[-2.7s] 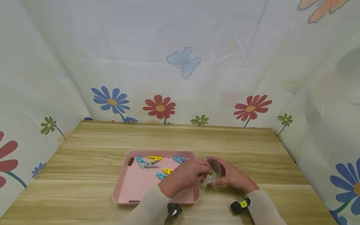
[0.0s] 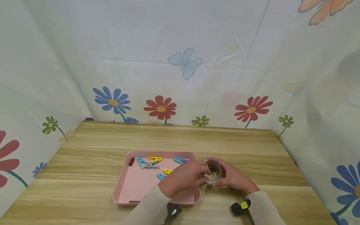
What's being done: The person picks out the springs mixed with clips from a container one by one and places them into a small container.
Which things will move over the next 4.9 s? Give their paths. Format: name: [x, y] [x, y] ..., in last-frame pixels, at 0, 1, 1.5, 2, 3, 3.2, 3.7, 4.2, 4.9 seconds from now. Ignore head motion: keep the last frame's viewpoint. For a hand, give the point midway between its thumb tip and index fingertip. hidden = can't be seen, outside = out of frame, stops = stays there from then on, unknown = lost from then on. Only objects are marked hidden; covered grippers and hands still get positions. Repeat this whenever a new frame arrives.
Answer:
left hand: [205, 176] [199, 170] [194, 165] [191, 163] [182, 160] [180, 159] [177, 158] [174, 158] [171, 156]

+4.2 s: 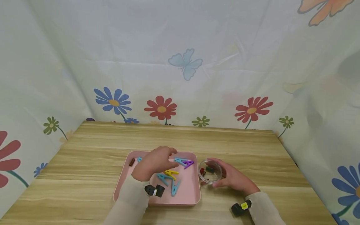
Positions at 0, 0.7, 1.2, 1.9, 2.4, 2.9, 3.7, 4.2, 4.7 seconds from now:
left hand: [175, 158] [171, 156] [168, 154] [162, 152] [157, 156] [154, 155] [151, 155] [148, 154] [146, 154]

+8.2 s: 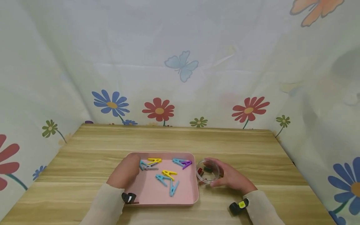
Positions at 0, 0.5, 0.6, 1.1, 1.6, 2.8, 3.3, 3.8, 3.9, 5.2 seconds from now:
brown spring: hidden hidden hidden hidden hidden [163, 165] [166, 164] [170, 165] [170, 165] [181, 164]

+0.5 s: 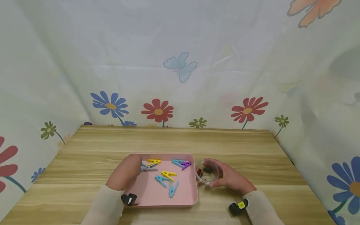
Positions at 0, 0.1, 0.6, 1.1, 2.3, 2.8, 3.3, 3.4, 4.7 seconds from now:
brown spring: hidden hidden hidden hidden [162, 166] [165, 165] [169, 165] [170, 165] [180, 165]

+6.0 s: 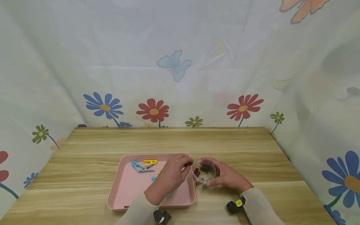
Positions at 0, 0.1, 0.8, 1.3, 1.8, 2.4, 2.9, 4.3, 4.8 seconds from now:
brown spring: [189, 164] [190, 164] [192, 164] [195, 166] hidden hidden hidden [204, 177] [204, 177]
left hand: [189, 163] [190, 163] [193, 162] [196, 164] [200, 170] [200, 172] [200, 173] [199, 173] [196, 173]

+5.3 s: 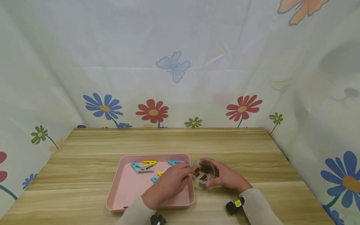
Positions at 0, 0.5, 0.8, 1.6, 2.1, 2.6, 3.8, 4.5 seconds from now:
left hand: [189, 173] [184, 174] [181, 175] [176, 178] [173, 179] [167, 181] [159, 186] [155, 189]

